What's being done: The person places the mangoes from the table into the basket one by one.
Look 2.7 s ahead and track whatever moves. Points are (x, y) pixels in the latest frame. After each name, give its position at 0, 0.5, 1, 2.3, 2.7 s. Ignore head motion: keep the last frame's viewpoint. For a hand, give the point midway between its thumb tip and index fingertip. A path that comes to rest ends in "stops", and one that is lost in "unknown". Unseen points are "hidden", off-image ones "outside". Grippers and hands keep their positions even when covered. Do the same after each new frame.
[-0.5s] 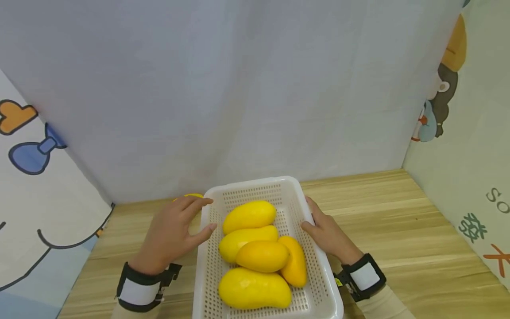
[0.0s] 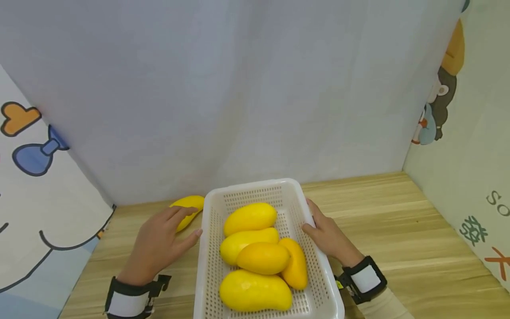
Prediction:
left hand: (200, 217) (196, 221) (195, 220) (186, 205) (184, 200)

